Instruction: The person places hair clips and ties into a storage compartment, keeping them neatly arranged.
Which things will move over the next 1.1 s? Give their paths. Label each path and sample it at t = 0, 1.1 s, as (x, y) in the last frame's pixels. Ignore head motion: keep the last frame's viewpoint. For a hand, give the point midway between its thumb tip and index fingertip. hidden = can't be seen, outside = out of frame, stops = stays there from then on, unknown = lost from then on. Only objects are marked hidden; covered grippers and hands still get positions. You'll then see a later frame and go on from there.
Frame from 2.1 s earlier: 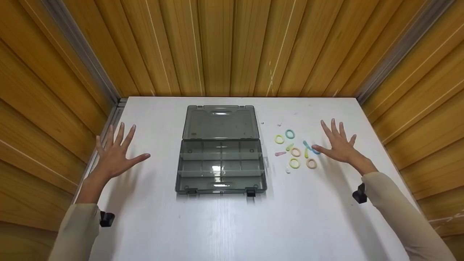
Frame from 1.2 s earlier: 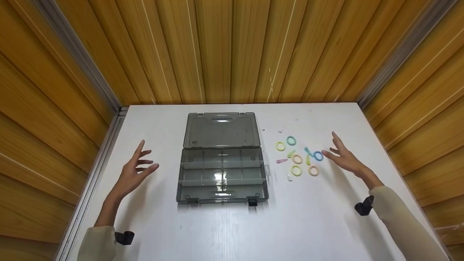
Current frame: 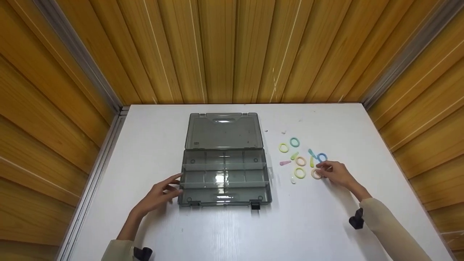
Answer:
peach hair tie: (317, 173) (298, 169)
right hand: (321, 171) (303, 167)

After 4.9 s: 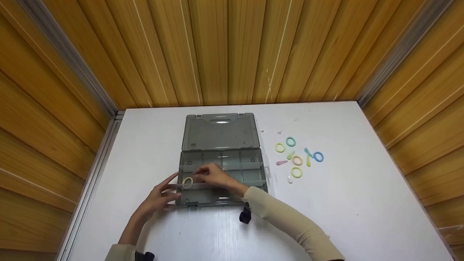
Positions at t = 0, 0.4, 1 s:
right hand: (199, 178) (224, 171) (303, 150)

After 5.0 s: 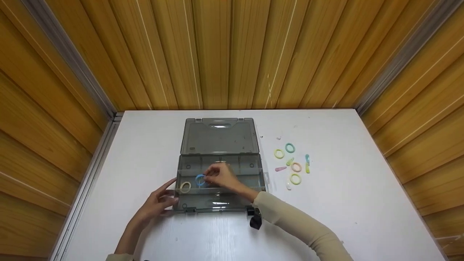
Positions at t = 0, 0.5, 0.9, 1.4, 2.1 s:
right hand: (208, 180) (202, 184) (203, 186) (205, 186) (245, 165)

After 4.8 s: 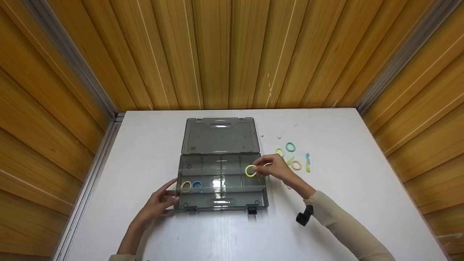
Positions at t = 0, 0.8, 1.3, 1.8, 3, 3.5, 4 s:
yellow hair tie: (251, 170) (222, 176) (218, 180) (218, 180) (207, 184) stops
right hand: (257, 170) (228, 177) (225, 182) (226, 180) (215, 183) (234, 172) (281, 158)

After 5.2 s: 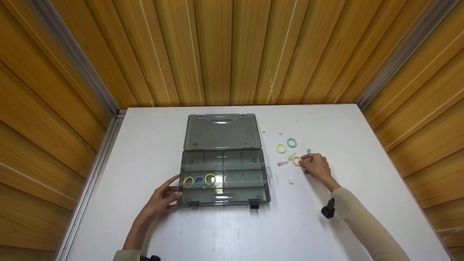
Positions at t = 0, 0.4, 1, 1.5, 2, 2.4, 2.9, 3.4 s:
peach hair tie: (297, 161) (297, 164) (295, 166) (275, 166) (256, 168) (245, 171) (237, 174) (230, 177)
right hand: (305, 163) (304, 165) (302, 165) (281, 165) (261, 167) (249, 171) (243, 174) (236, 177)

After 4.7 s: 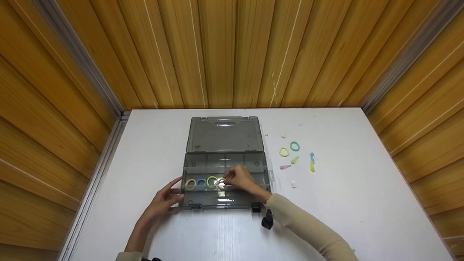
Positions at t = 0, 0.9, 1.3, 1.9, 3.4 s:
right hand: (228, 183) (234, 181) (249, 167) (278, 153) (289, 153)

